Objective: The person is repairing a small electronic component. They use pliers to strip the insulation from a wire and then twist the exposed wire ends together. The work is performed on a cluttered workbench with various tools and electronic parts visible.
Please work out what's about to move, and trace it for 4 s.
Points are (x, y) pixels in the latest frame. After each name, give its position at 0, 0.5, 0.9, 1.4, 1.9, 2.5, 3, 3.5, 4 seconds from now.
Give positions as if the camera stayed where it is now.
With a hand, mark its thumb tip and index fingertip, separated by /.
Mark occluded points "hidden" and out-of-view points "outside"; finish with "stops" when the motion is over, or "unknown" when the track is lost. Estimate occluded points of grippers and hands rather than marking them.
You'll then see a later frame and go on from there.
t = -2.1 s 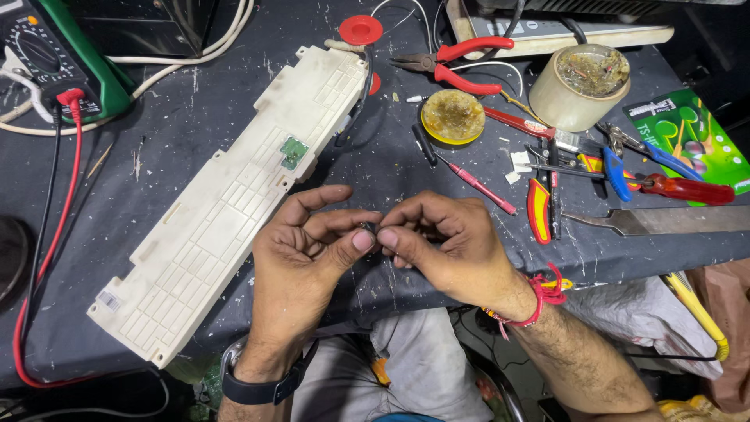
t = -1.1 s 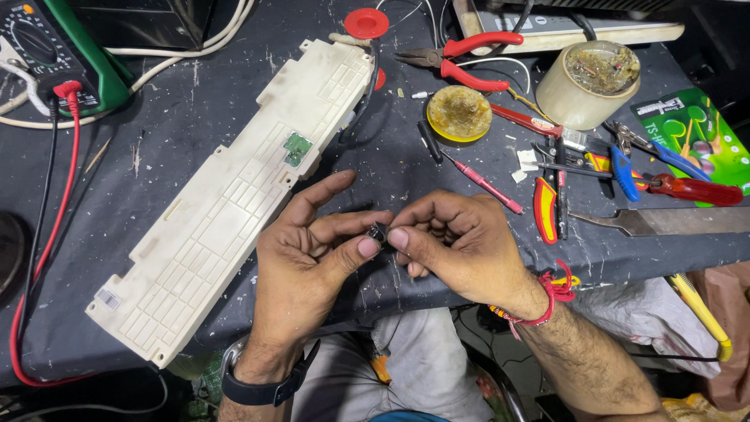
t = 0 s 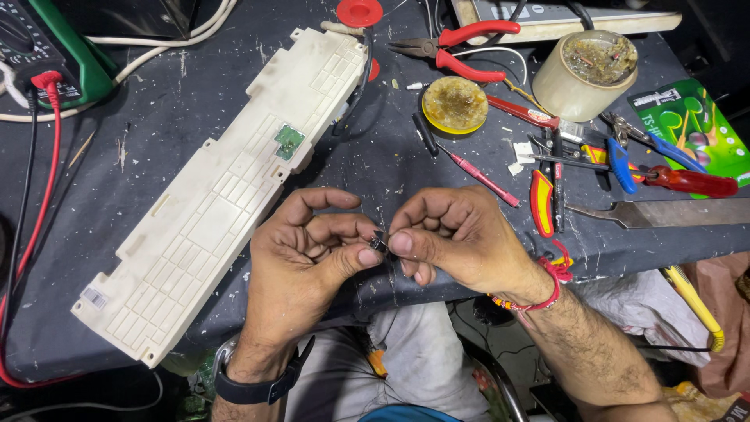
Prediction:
small black electronic component: (379, 245) (378, 242) (379, 245) (377, 244) (380, 248) (381, 256) (378, 250) (364, 233) (370, 233)
small thin metal blade: (386, 238) (385, 235) (386, 239) (385, 241) (388, 245) (387, 255) (388, 250) (380, 222) (381, 228)
left hand: (375, 249)/(352, 201) (373, 248)/(353, 195) (375, 250)/(355, 199) (373, 251)/(350, 204) (374, 255)/(355, 210) (378, 256)/(348, 213) (374, 255)/(353, 200) (357, 237)/(344, 194) (366, 236)/(349, 193)
right hand: (398, 240)/(396, 239) (400, 237)/(396, 237) (398, 246)/(400, 245) (401, 243)/(398, 242) (397, 252)/(399, 251) (396, 267)/(398, 265) (403, 253)/(400, 249) (397, 230)/(394, 222) (395, 237)/(396, 232)

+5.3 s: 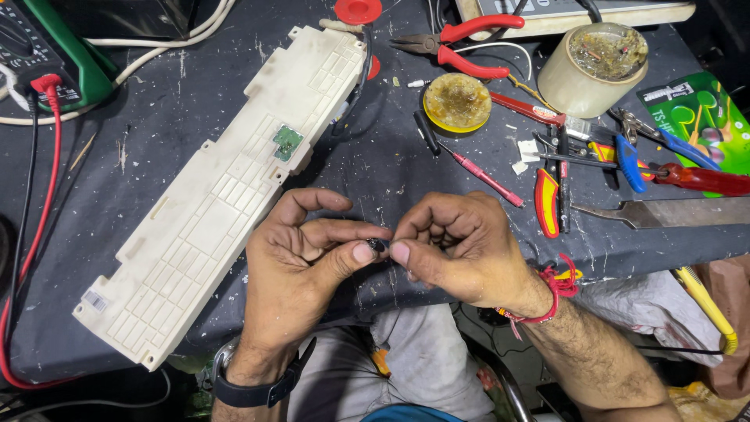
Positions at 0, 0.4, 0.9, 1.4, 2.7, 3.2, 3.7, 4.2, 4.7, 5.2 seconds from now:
small black electronic component: (376, 245) (374, 246) (378, 248) (377, 249) (385, 234) (383, 239) (389, 245) (390, 250) (386, 245) (359, 225)
small thin metal blade: (389, 244) (389, 244) (389, 247) hidden (386, 225) (384, 231) (388, 234) (392, 236) (393, 236) (406, 187)
left hand: (368, 245)/(346, 205) (368, 247)/(345, 205) (369, 247)/(340, 208) (373, 248)/(341, 208) (370, 240)/(339, 193) (371, 243)/(338, 198) (377, 246)/(344, 199) (379, 249)/(349, 198) (374, 247)/(340, 189) (350, 229)/(339, 202)
right hand: (400, 250)/(405, 247) (402, 250)/(407, 246) (396, 258)/(404, 256) (395, 260)/(400, 259) (405, 235)/(404, 225) (403, 240)/(402, 231) (404, 244)/(406, 240) (404, 249)/(408, 243) (410, 239)/(407, 229) (428, 192)/(416, 181)

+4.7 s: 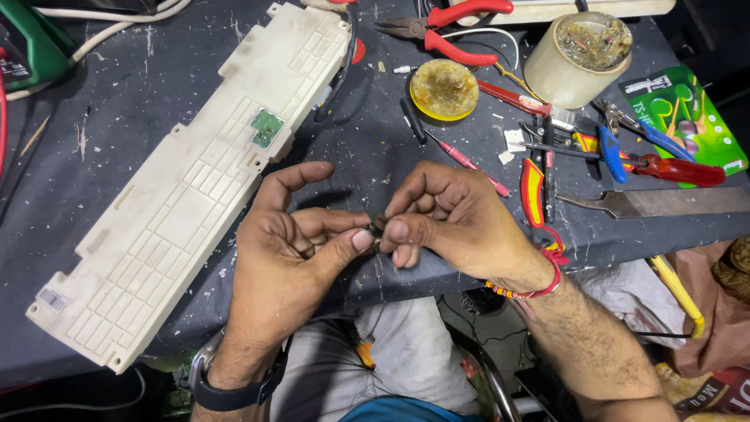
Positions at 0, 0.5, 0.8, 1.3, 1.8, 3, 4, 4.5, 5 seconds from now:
small black electronic component: (373, 231) (345, 210) (335, 186) (362, 135) (350, 132) (328, 125) stops
long white plastic control panel: (196, 184) (196, 184) (196, 184) (181, 182) (134, 128) (110, 160) stops
small thin metal blade: (381, 222) (395, 172) hidden hidden hidden hidden hidden hidden hidden
left hand: (361, 233)/(325, 172) (336, 213)/(325, 184) (320, 197)/(316, 172) (286, 217)/(152, 65) (223, 142)/(148, 3) (311, 135)/(321, 122) (313, 135)/(321, 124) (314, 134)/(325, 126) (315, 130)/(329, 126)
right hand: (398, 225)/(395, 215) (417, 177)/(406, 165) (361, 213)/(359, 176) (370, 146)/(368, 123) (364, 143)/(362, 121) (347, 135)/(343, 120) (356, 138)/(356, 118) (356, 140)/(355, 119) (352, 137)/(350, 120)

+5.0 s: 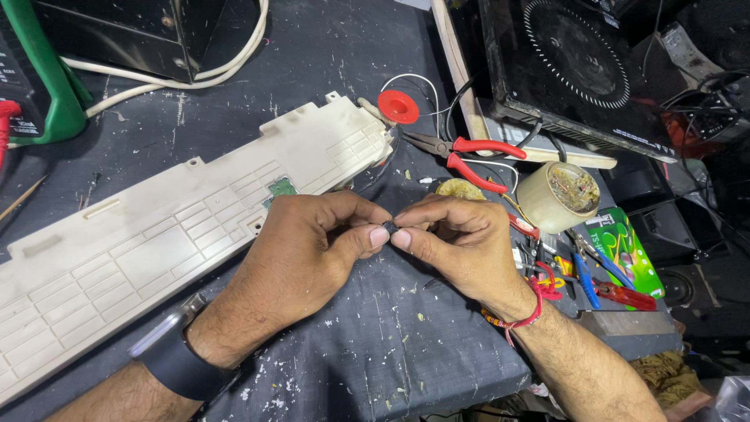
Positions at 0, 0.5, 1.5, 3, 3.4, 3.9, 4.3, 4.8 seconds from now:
small black electronic component: (389, 227) (394, 226) (391, 227) (387, 242) (389, 243) (387, 249) stops
small thin metal blade: hidden hidden hidden (427, 283) (429, 266) (431, 244) (419, 250) (417, 251)
left hand: (386, 235)/(388, 229) (392, 235)/(392, 231) (389, 240)/(387, 231) (389, 255)/(390, 237) (386, 255)/(390, 240) (388, 263)/(392, 246) (392, 269)/(395, 253) (395, 269)/(391, 249)
right hand: (401, 240)/(400, 225) (404, 237)/(401, 222) (402, 235)/(401, 227) (436, 293)/(433, 277) (419, 278)/(423, 252) (441, 256)/(442, 234) (426, 251)/(431, 235) (426, 257)/(420, 240)

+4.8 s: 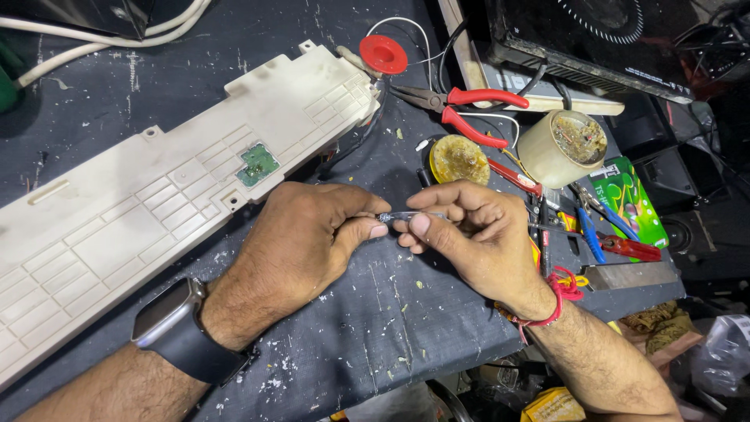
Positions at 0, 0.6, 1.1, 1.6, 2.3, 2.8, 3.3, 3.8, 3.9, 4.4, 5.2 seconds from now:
small thin metal blade: (411, 215) (398, 223) (395, 224) (391, 226) (399, 216) (398, 213) (396, 212) (395, 215) (395, 216) (394, 217) (395, 211)
left hand: (388, 234)/(383, 214) (386, 231)/(381, 211) (384, 231)/(380, 215) (383, 234)/(383, 214) (389, 223)/(391, 205) (380, 215)/(387, 206) (377, 210)/(387, 203) (379, 211)/(387, 207) (378, 212)/(387, 207) (381, 217)/(383, 213) (381, 209)/(389, 206)
right hand: (421, 220)/(413, 202) (413, 230)/(398, 235) (408, 226)/(394, 241) (403, 233)/(393, 246) (409, 227)/(396, 233) (402, 224)/(400, 231) (401, 225)/(398, 228) (399, 226)/(401, 242) (400, 227)/(400, 243) (397, 229)/(396, 244) (400, 222)/(393, 235)

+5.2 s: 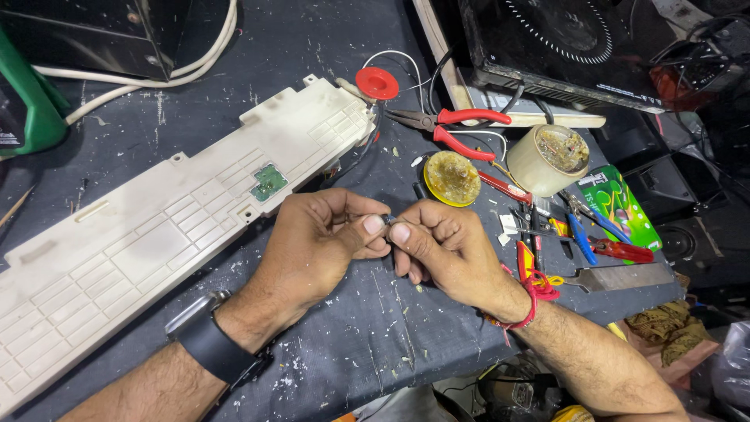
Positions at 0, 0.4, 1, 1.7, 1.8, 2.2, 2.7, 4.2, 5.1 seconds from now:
small thin metal blade: (395, 220) (394, 221) (397, 225) (396, 226) (397, 226) (395, 222) (395, 221) (408, 208) (404, 225)
right hand: (400, 230)/(395, 243) (401, 232)/(397, 245) (397, 234)/(396, 248) (398, 237)/(392, 249) (398, 238)/(394, 251) (400, 232)/(388, 246) (404, 230)/(388, 239) (419, 218)/(406, 229) (411, 234)/(404, 239)

